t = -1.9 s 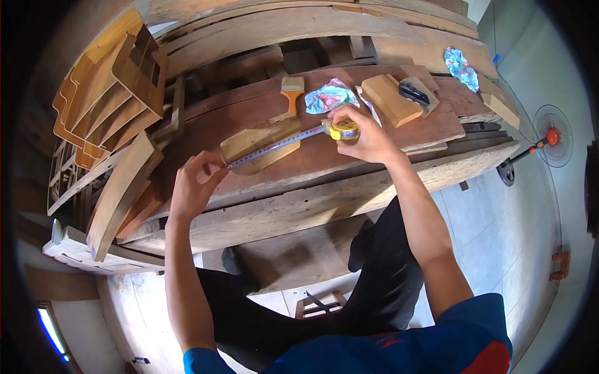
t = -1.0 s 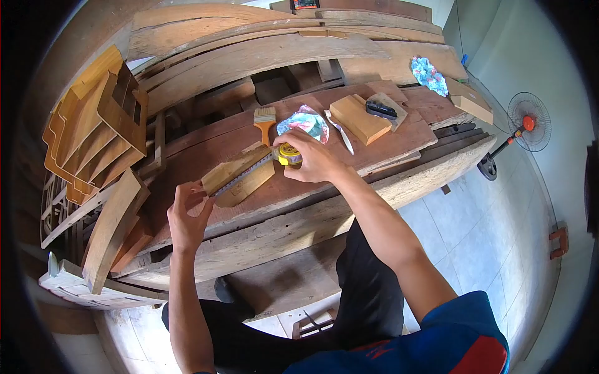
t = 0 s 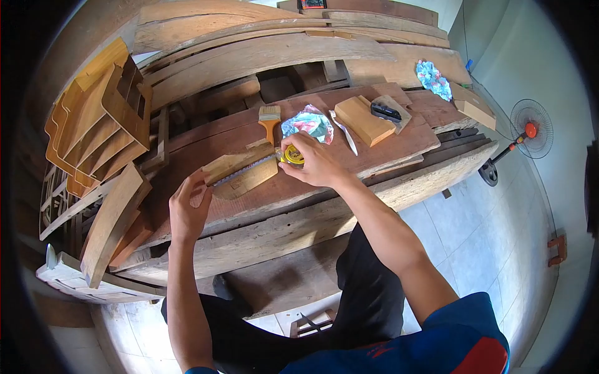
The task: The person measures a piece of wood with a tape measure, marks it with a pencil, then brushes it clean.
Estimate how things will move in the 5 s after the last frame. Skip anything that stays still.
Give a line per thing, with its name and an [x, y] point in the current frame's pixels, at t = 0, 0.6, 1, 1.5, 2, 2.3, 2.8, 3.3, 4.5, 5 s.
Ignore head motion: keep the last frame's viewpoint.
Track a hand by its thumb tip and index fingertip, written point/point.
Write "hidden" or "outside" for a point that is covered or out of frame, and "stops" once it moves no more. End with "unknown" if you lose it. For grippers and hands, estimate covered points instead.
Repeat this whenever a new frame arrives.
yellow tape measure: [292, 155] [295, 158] [295, 159] [295, 158] [296, 156] [297, 147] [293, 131] [289, 129] [292, 130] [303, 126]
left hand: [209, 190]/[205, 173] [212, 194]/[204, 170] [212, 193]/[204, 174] [213, 195]/[204, 175] [209, 195]/[201, 180] [205, 189]/[202, 182] [204, 178]/[202, 176] [206, 183]/[202, 174] [205, 181]/[199, 174] [195, 184]/[193, 182]
right hand: [283, 166]/[286, 150] [284, 169]/[286, 152] [284, 169]/[287, 153] [284, 169]/[286, 150] [285, 168]/[287, 148] [283, 158]/[290, 138] [278, 125]/[291, 123] [267, 142]/[294, 106] [275, 134]/[293, 121] [286, 127]/[306, 115]

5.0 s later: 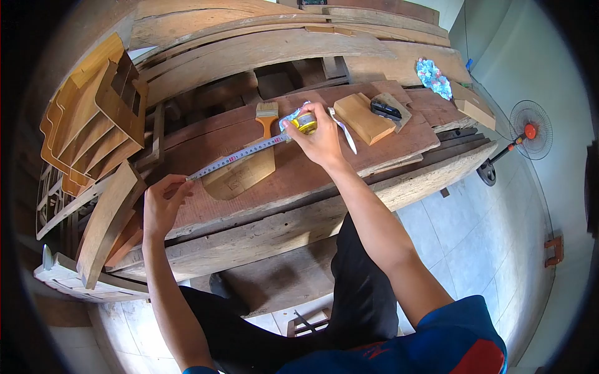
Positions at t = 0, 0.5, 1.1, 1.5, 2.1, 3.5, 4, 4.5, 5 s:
yellow tape measure: [301, 124] [297, 129] [290, 135] [290, 139] [292, 149] stops
right hand: [283, 125]/[304, 112] [279, 131]/[297, 120] [276, 133]/[289, 127] [290, 126]/[284, 132] [291, 135]/[278, 143] [285, 142]/[285, 144] stops

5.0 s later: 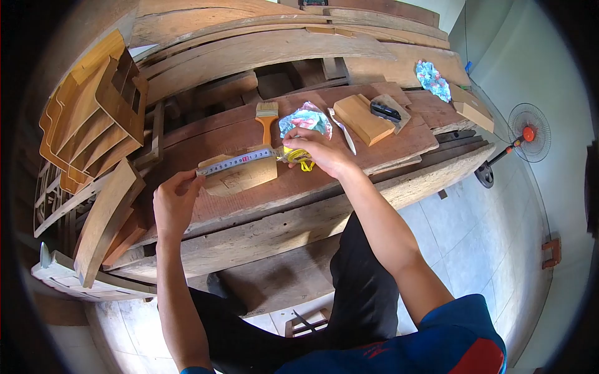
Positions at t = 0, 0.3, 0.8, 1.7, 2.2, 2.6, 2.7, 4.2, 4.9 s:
left hand: [200, 178]/[194, 172] [200, 178]/[195, 173] [201, 178]/[195, 173] [200, 178]/[194, 173] [195, 170]/[191, 163] [200, 196]/[197, 190] [203, 202]/[198, 195] [209, 191]/[202, 182] [211, 188]/[200, 169]

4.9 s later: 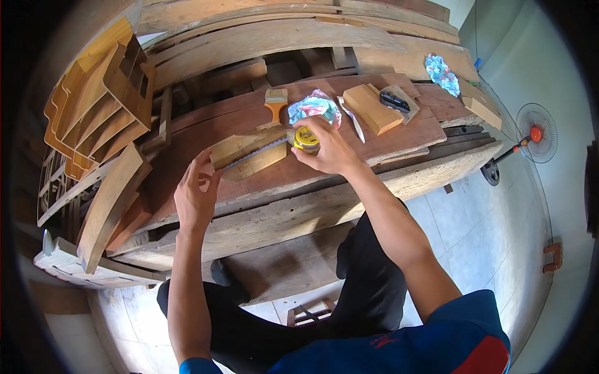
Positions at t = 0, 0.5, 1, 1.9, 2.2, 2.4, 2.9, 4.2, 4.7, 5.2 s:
yellow tape measure: [305, 138] [305, 141] [301, 138] [304, 135] [303, 141] [302, 141] [303, 144] [292, 159] [306, 152] [323, 132]
left hand: [219, 171]/[208, 152] [221, 175]/[211, 149] [221, 175]/[210, 147] [222, 173]/[209, 147] [221, 174]/[211, 147] [221, 175]/[211, 147] [218, 170]/[209, 146] [200, 158]/[199, 150] [188, 154]/[190, 148] [196, 176]/[195, 172]
right hand: [296, 151]/[298, 125] [294, 154]/[297, 132] [290, 147]/[300, 130] [289, 148]/[295, 116] [290, 152]/[284, 124] [291, 152]/[287, 125] [292, 152]/[295, 135] [283, 169]/[281, 159] [299, 163]/[298, 148] [311, 144]/[308, 121]

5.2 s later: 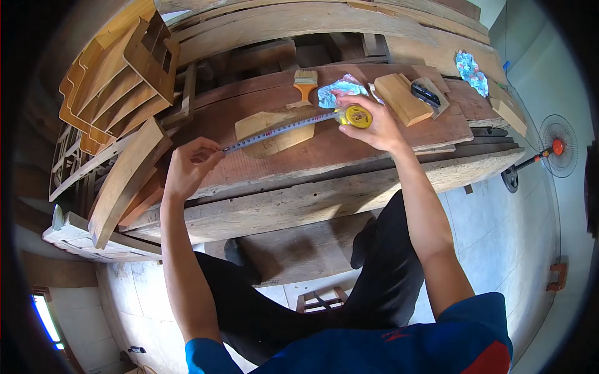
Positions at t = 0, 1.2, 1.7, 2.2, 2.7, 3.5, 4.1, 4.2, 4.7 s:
yellow tape measure: [356, 117] [347, 117] [350, 118] [339, 123] [337, 122] [334, 122] [341, 124] [336, 127] [323, 141]
flat wood piece with cut corners: [275, 130] [275, 130] [275, 130] [275, 130] [277, 129] [279, 129] [279, 131] [278, 132] [264, 140]
left hand: [219, 153]/[218, 149] [227, 152]/[224, 146] [229, 151]/[225, 146] [243, 148]/[235, 114] [244, 148]/[244, 117] [250, 151]/[243, 121] [259, 151]/[246, 132] [259, 151]/[248, 139] [251, 150]/[253, 158]
right hand: [342, 129]/[340, 105] [336, 128]/[332, 103] [337, 131]/[334, 106] [325, 139]/[326, 109] [323, 136]/[327, 111] [320, 129]/[327, 113] [338, 103]/[332, 109] [331, 109]/[329, 112] [316, 141]/[314, 136]

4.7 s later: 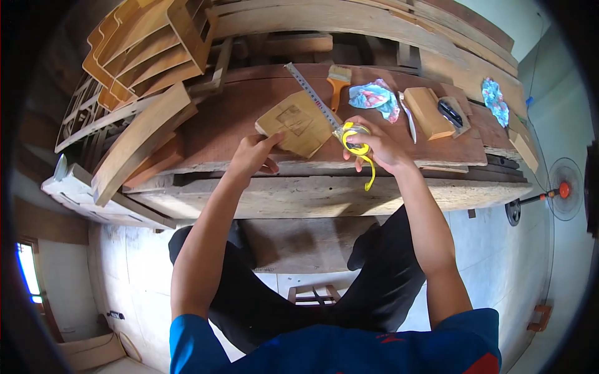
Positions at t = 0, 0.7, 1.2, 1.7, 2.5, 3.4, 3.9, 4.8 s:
yellow tape measure: [353, 137] [337, 150] [336, 150] [333, 150] [328, 144] [355, 140] [391, 148] [380, 124]
flat wood piece with cut corners: [295, 124] [299, 131] [302, 131] [303, 133] [300, 136] [302, 136] [305, 138] [321, 137]
left hand: [279, 132]/[278, 141] [266, 131]/[255, 131] [275, 128]/[270, 118] [285, 139]/[271, 130] [289, 154]/[276, 140] [290, 156]/[278, 142] [290, 158]/[277, 139] [332, 155]/[304, 114]
right hand: [347, 135]/[344, 131] [328, 156]/[328, 142] [329, 154]/[329, 143] [328, 153]/[327, 144] [325, 154]/[326, 132] [344, 134]/[352, 131] [380, 150]/[389, 139] [400, 107]/[406, 100]

